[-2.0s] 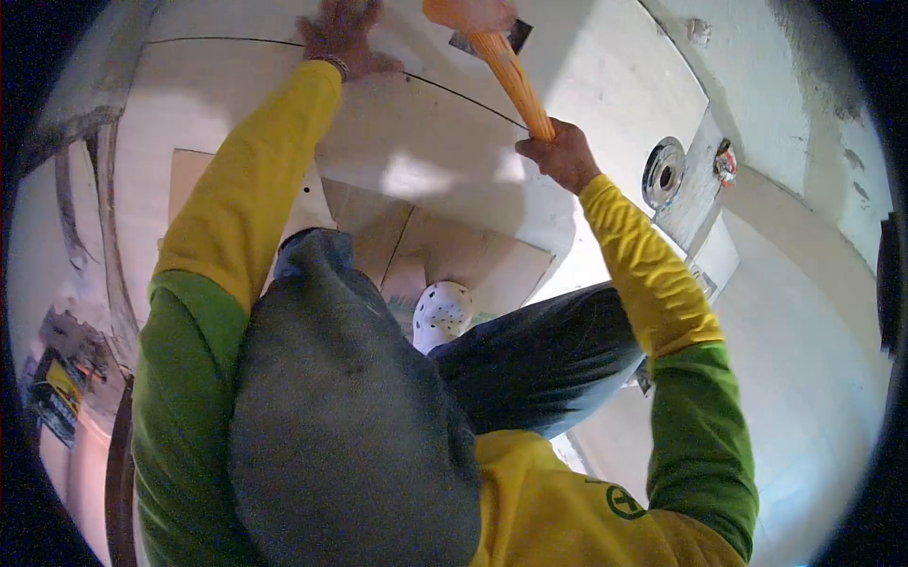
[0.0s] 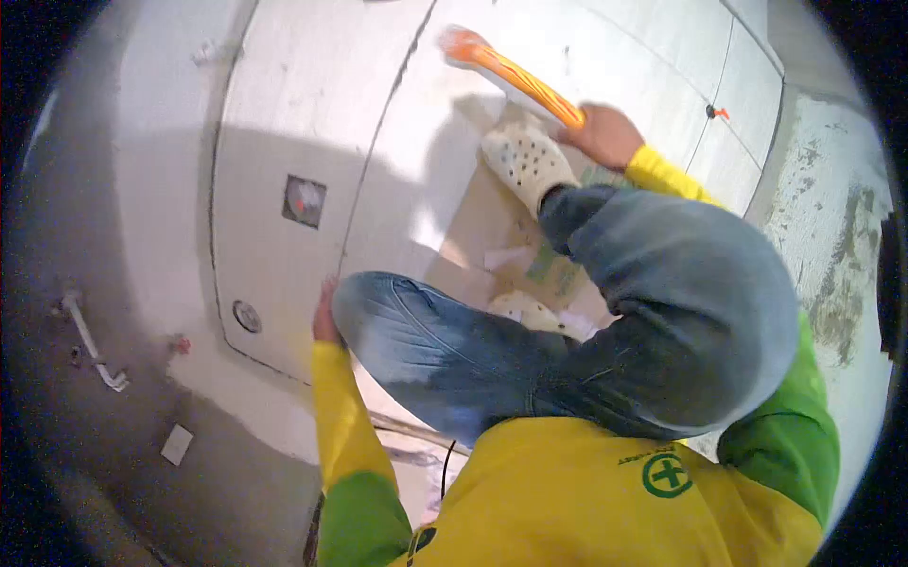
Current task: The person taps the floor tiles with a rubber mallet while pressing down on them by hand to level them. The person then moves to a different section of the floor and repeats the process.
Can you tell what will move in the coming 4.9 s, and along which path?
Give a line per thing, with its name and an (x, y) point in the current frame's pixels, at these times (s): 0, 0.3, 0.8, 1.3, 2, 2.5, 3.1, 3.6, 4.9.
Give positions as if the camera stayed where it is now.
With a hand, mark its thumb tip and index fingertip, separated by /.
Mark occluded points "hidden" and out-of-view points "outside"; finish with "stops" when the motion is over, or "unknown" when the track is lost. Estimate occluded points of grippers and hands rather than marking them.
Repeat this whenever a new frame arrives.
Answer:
orange rubber mallet: (508, 71) (589, 71) (665, 109) (660, 106) (676, 104) (658, 114) (347, 93) (336, 134) (296, 147)
left hand: (320, 279)/(345, 271) (359, 303)/(341, 277) unknown
right hand: (553, 130)/(582, 126) (606, 127)/(623, 141) (700, 131)/(705, 126) (694, 132)/(696, 127) (704, 134)/(701, 131) (686, 163)/(689, 159) (420, 97)/(440, 108) (383, 129)/(412, 126) (341, 138)/(368, 134)

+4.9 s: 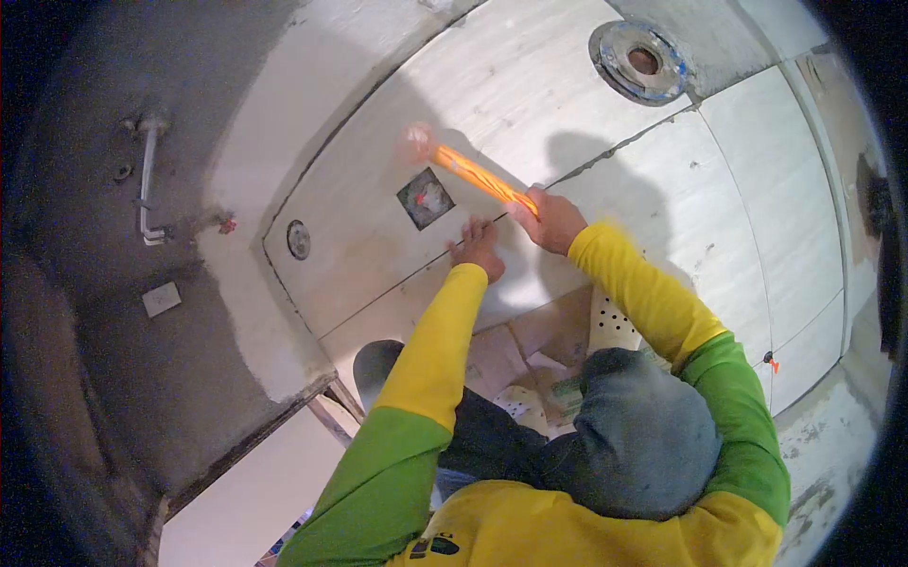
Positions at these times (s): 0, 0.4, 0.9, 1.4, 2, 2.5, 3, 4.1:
orange rubber mallet: (465, 169) (488, 191) (470, 224) (455, 253) (454, 259) (468, 245) (478, 249) (482, 228)
left hand: (493, 259)/(487, 215) (485, 260)/(483, 219) (441, 274)/(434, 238) unknown
right hand: (511, 199)/(529, 205) (524, 214)/(545, 221) (527, 249)/(550, 251) (499, 273)/(516, 268) (498, 282)/(515, 275) (508, 266)/(529, 265) (520, 276)/(538, 272) (529, 258)/(546, 258)

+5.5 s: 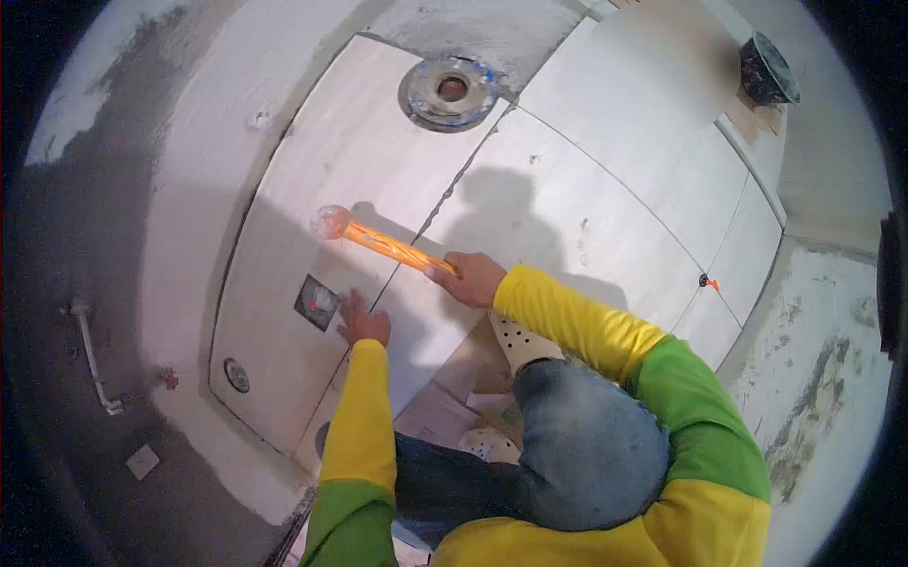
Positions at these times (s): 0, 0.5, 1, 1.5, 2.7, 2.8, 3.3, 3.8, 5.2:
orange rubber mallet: (377, 242) (419, 211) (388, 205) (396, 196) (383, 275) (363, 285) (376, 296) (378, 300) (352, 264)
left hand: (378, 309)/(350, 286) (403, 252)/(363, 229) unknown
right hand: (428, 266)/(449, 276) (463, 242)/(480, 250) (438, 237)/(453, 246) (437, 228)/(459, 239) (422, 281)/(449, 276) (410, 292)/(439, 287) (413, 298)/(442, 291) (422, 301)/(448, 293) (393, 276)/(420, 272)

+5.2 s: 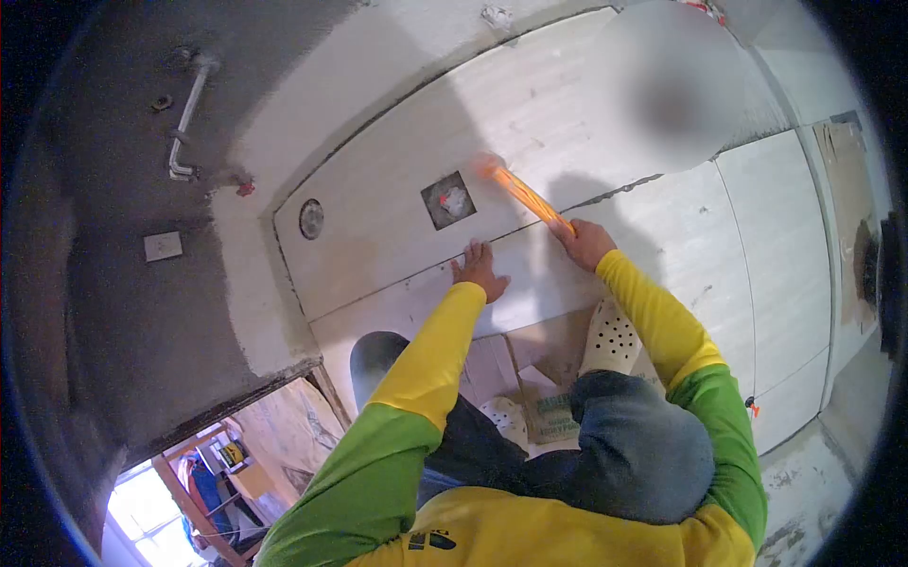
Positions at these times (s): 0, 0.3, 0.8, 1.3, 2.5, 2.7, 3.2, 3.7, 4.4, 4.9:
orange rubber mallet: (518, 189) (503, 173) (396, 155) (412, 126) (448, 162) (423, 132) (471, 95) (527, 91) (560, 54) (586, 79)
left hand: (506, 276)/(482, 239) (505, 276)/(483, 238) (456, 255)/(430, 227) unknown
right hand: (552, 223)/(568, 236) (528, 202)/(547, 217) (444, 179)/(463, 184) (441, 153)/(458, 167) (481, 185)/(503, 201) (471, 165)/(487, 177) (499, 126)/(510, 140) (547, 135)/(553, 151) (572, 83)/(573, 110) (602, 134)/(598, 157)

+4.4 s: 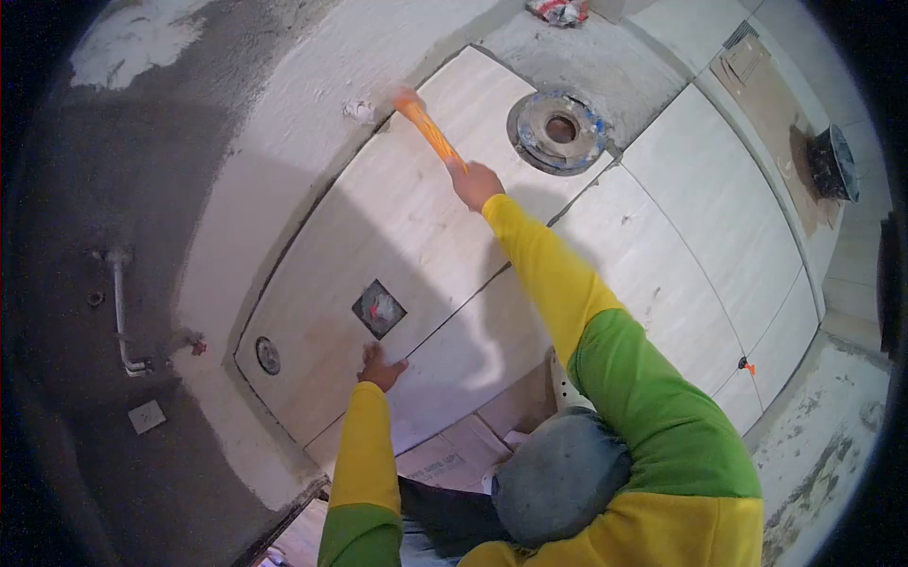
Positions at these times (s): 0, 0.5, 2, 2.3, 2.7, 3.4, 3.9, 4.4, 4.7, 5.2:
orange rubber mallet: (427, 129) (456, 154) (474, 105) (470, 160) (524, 241) (564, 233) (544, 241) (498, 264) (476, 274) (461, 332)
right hand: (448, 156)/(460, 180) (489, 208)/(496, 226) (493, 154)/(499, 178) (503, 205)/(513, 227) (570, 286)/(571, 305) (596, 284)/(593, 298) (583, 291)/(586, 306) (545, 304)/(561, 313) (524, 309)/(545, 323) (515, 343)/(570, 347)

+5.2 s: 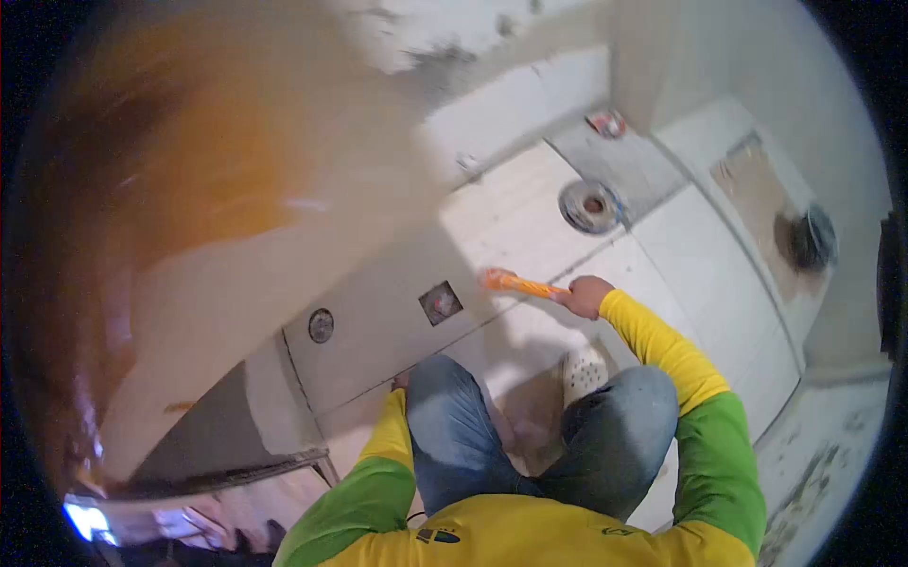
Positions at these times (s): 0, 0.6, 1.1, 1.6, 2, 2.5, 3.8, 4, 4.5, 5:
orange rubber mallet: (519, 283) (466, 318) (452, 333) (386, 307) (390, 323) (394, 312) (428, 331) (452, 331) (447, 326) (426, 332)
left hand: (421, 369)/(396, 359) (419, 388)/(395, 384) (380, 388)/(356, 391) (375, 393)/(353, 393) (378, 392)/(356, 391) (359, 396)/(342, 401) (408, 362)/(381, 358) (411, 359)/(384, 357) unknown
right hand: (551, 292)/(583, 309) (486, 301)/(512, 283) (472, 322)/(503, 320) (412, 331)/(424, 341) (411, 326)/(427, 338) (417, 318)/(439, 328) (453, 349)/(468, 357) (474, 357)/(489, 363) (471, 350)/(491, 361) (452, 347)/(470, 354)

